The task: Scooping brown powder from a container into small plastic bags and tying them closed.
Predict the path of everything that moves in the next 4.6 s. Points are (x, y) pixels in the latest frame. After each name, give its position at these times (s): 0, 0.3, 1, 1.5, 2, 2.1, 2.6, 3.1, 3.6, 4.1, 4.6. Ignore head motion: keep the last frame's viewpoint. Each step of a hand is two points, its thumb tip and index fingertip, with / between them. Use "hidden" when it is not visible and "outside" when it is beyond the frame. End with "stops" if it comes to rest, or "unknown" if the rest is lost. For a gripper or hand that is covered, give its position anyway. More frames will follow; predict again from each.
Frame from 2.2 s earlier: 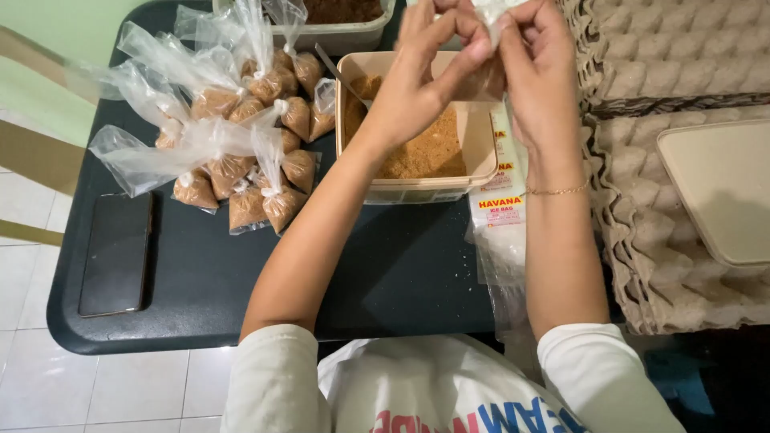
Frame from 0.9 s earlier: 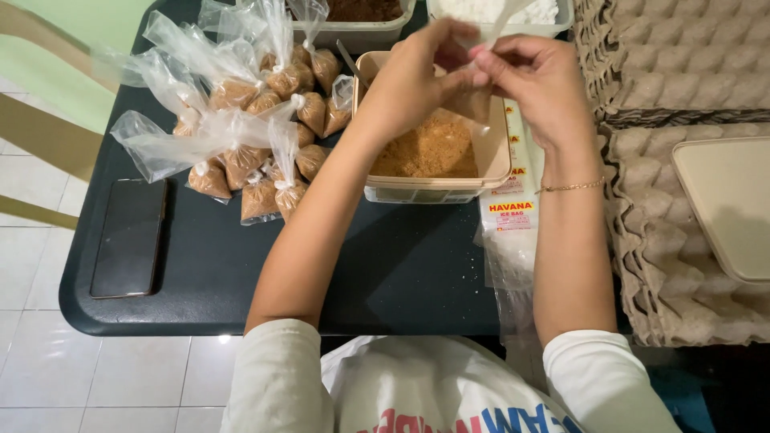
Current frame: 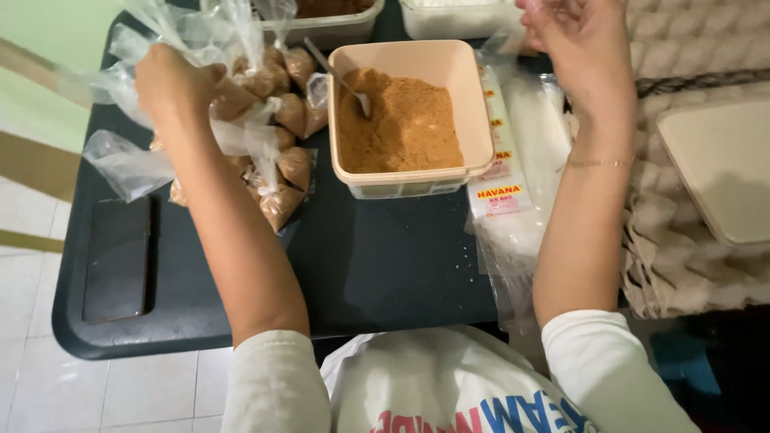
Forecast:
small clear plastic bag for brown powder: hidden hidden (552, 180) (500, 48) (470, 38) (471, 34) (469, 26) (438, 33) (464, 36) (473, 40) (445, 27)
left hand: (221, 68)/(187, 78) (238, 11)/outside (495, 104)/(494, 79) (477, 69)/(465, 78) (459, 15)/(427, 48) (461, 20)/(426, 48) (460, 20)/outside (422, 12)/outside (445, 48)/(430, 47) (490, 35)/(451, 47) (438, 28)/outside
right hand: outside (563, 30)/(568, 57) (579, 154)/(565, 154) outside/(532, 6) (478, 11)/(475, 6) (480, 11)/(478, 5) (474, 37)/(481, 3) (449, 55)/(462, 11) (456, 26)/outside (487, 16)/outside (457, 42)/(481, 1)

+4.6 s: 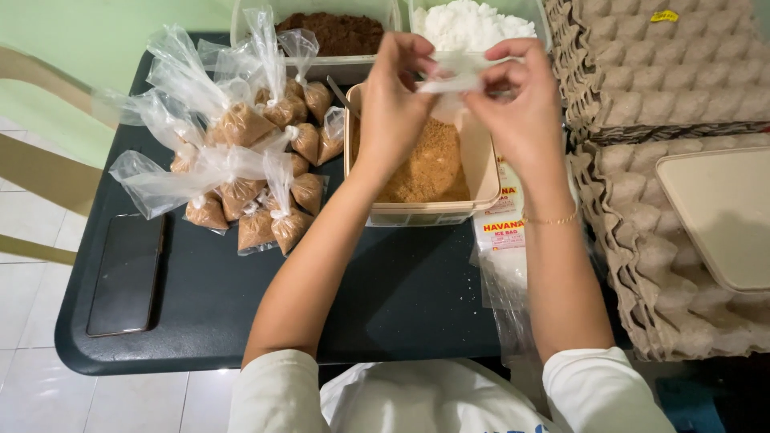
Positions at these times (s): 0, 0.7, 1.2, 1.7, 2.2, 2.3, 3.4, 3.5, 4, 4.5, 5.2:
small clear plastic bag for brown powder: (452, 82) (457, 96) (460, 105) (466, 95) (467, 102) (465, 105) (461, 110) (462, 110) (466, 108) stops
metal spoon: (342, 97) (342, 97) (342, 97) (377, 134) hidden hidden (417, 127) (426, 117) (424, 128) (423, 137) (434, 185)
left hand: (446, 83)/(429, 53) (426, 94)/(453, 71) (426, 105)/(431, 108) (362, 116)/(361, 117) (361, 111)/(360, 123) (373, 118)/(375, 126) (363, 103)/(386, 123) (359, 94)/(385, 113) (455, 126)/(449, 91) (425, 138)/(404, 106) (408, 171)/(418, 178)
right hand: (463, 95)/(486, 62) (469, 87)/(458, 76) (469, 100)/(451, 83) (487, 89)/(477, 77) (498, 83)/(485, 74) (492, 86)/(482, 78) (472, 116)/(458, 101) (468, 118)/(458, 102) (447, 117)/(435, 102) (482, 111)/(468, 85) (481, 112)/(469, 87)

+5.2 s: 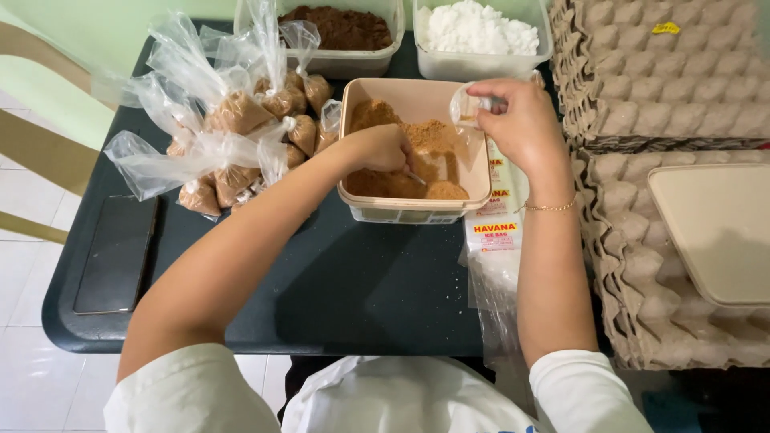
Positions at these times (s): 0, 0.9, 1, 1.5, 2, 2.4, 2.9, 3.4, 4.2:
small clear plastic bag for brown powder: (467, 111) (431, 110) (427, 109) (463, 119) (464, 114) (469, 115) (451, 122) (462, 117) (465, 122)
metal spoon: (423, 183) (437, 110) (439, 98) (424, 150) (415, 181) (406, 146) (444, 112) (430, 139) (410, 176)
left hand: (403, 169)/(413, 176) (473, 118)/(462, 114) (457, 63)/(459, 101) (402, 112)/(401, 109) (397, 170)/(402, 181) (402, 139)/(397, 142) (443, 80)/(442, 62) (413, 111)/(405, 103) (395, 158)/(405, 167)
right hand: (478, 114)/(467, 89) (453, 131)/(440, 121) (459, 133)/(441, 118) (480, 126)/(456, 102) (487, 118)/(463, 96) (487, 120)/(466, 97) (464, 124)/(439, 109) (484, 121)/(461, 100) (485, 115)/(465, 95)

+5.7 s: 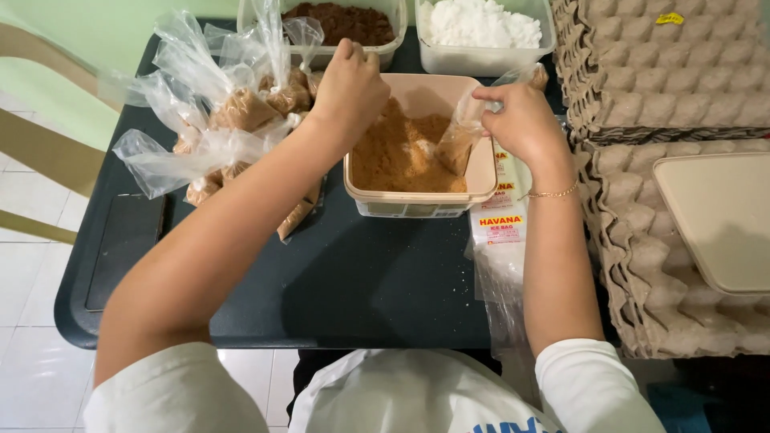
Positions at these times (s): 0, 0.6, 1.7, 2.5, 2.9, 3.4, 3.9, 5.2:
small clear plastic bag for brown powder: (460, 137) (464, 123) (451, 146) (447, 127) (454, 135) (441, 116) (482, 52) (475, 108)
left hand: (363, 87)/(359, 103) (424, 96)/(465, 89) (482, 115)/(468, 102) unknown
right hand: (494, 116)/(473, 95) (495, 101)/(477, 78) (505, 80)/(499, 85) (435, 131)/(440, 87) (440, 96)/(442, 128) (451, 123)/(439, 112) (524, 38)/(525, 34) (485, 87)/(477, 87)

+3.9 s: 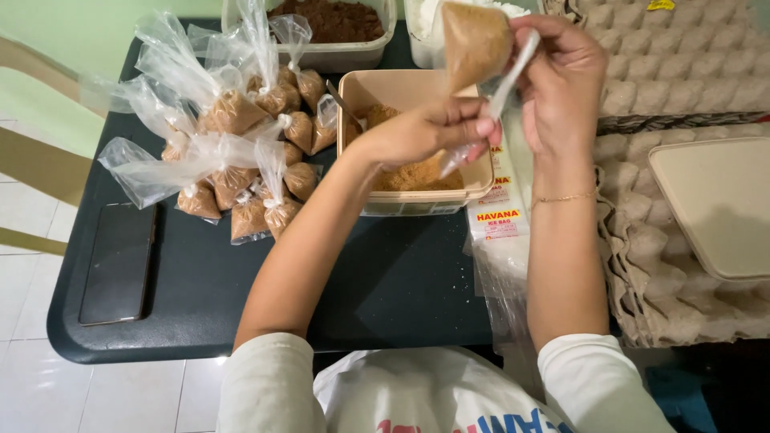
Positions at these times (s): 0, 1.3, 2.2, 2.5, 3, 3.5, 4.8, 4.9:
small clear plastic bag for brown powder: (474, 46) (468, 104) (462, 97) (445, 127) (429, 130) (449, 98) (242, 130) (242, 130)
left hand: (489, 130)/(495, 150) (466, 71)/(459, 61) (468, 76)/(462, 73) (450, 73)/(455, 67) (428, 46)/(436, 39) (466, 73)/(457, 53) (212, 54)/(166, 19) (234, 48)/(192, 13)
right hand: (516, 30)/(517, 25) (478, 82)/(469, 82) (464, 55)/(485, 39) (449, 66)/(458, 63) (437, 98)/(434, 90) (476, 52)/(473, 45) (562, 191)/(547, 188) (540, 206)/(539, 194)

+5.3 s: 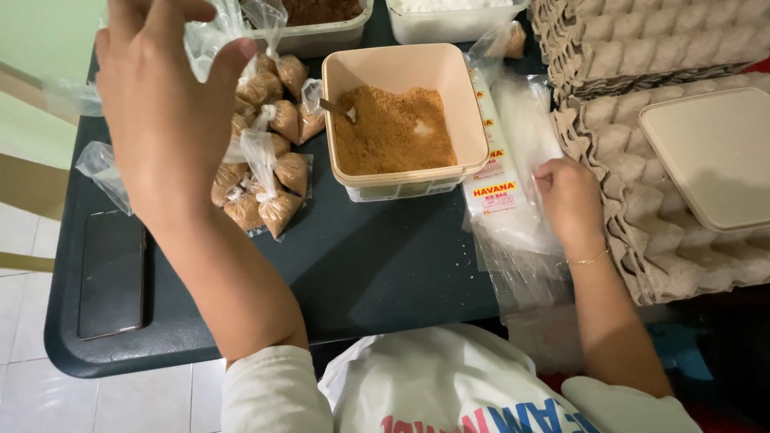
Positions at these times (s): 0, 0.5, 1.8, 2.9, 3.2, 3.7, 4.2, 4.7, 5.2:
empty clear plastic bag: (529, 162) (557, 181) (458, 54) (453, 39) (448, 20) (435, 16) (439, 30) (423, 39) (450, 32)
left hand: (244, 44)/(204, 25) (159, 105)/(171, 165) (434, 55)/(424, 67) (445, 41)/(402, 69) (452, 61)/outside (415, 31)/(396, 37) (418, 48)/(410, 50) (411, 45)/(412, 16) (444, 46)/(435, 44)
right hand: (544, 180)/(537, 175) (569, 223)/(559, 211) (487, 24)/(481, 17) (449, 47)/(461, 49) (463, 35)/(484, 28) (447, 37)/(451, 36) (467, 26)/(477, 22) (438, 43)/outside (455, 5)/outside

